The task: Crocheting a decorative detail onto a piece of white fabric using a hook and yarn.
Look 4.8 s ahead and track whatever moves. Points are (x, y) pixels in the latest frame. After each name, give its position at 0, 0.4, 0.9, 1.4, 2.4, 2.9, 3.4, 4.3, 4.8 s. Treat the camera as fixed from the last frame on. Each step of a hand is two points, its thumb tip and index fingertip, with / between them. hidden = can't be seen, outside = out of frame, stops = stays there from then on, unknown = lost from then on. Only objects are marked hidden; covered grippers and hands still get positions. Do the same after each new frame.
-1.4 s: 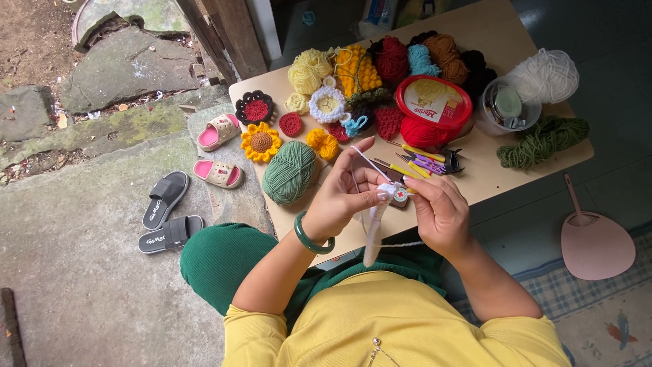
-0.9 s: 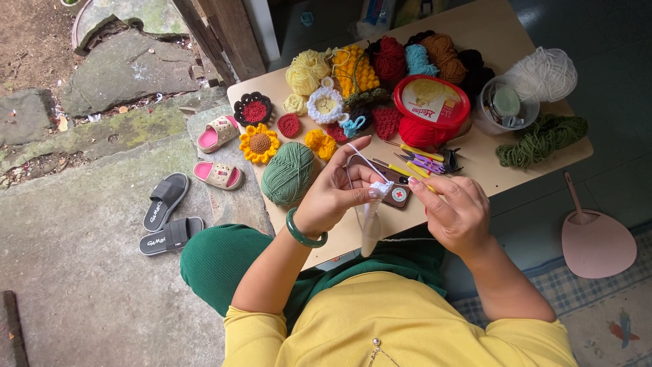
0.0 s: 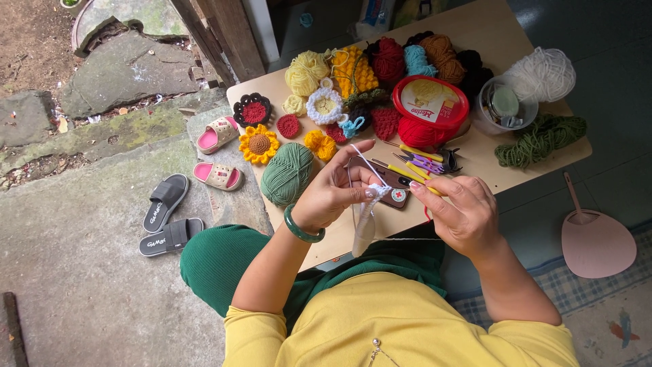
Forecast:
white crochet piece with yarn: (371, 205) (379, 203) (372, 199) (373, 197) (381, 196) (378, 202) stops
yellow-handled crochet hook: (424, 187) (407, 196) (419, 192) (414, 190) (393, 193) (402, 185) (409, 188) (402, 183) (409, 189)
left hand: (376, 196)/(372, 142) (388, 201)/(377, 138) (381, 194)/(369, 138) (381, 188)/(366, 140) (385, 184)/(342, 133) (383, 192)/(352, 129) (382, 193)/(357, 132) (385, 190)/(364, 137) (384, 198)/(370, 139)
right hand: (428, 193)/(413, 190) (405, 201)/(395, 183) (424, 198)/(397, 188) (418, 197)/(393, 183) (397, 200)/(393, 171) (408, 191)/(400, 185) (415, 194)/(404, 190) (398, 192)/(385, 178) (411, 191)/(406, 181)

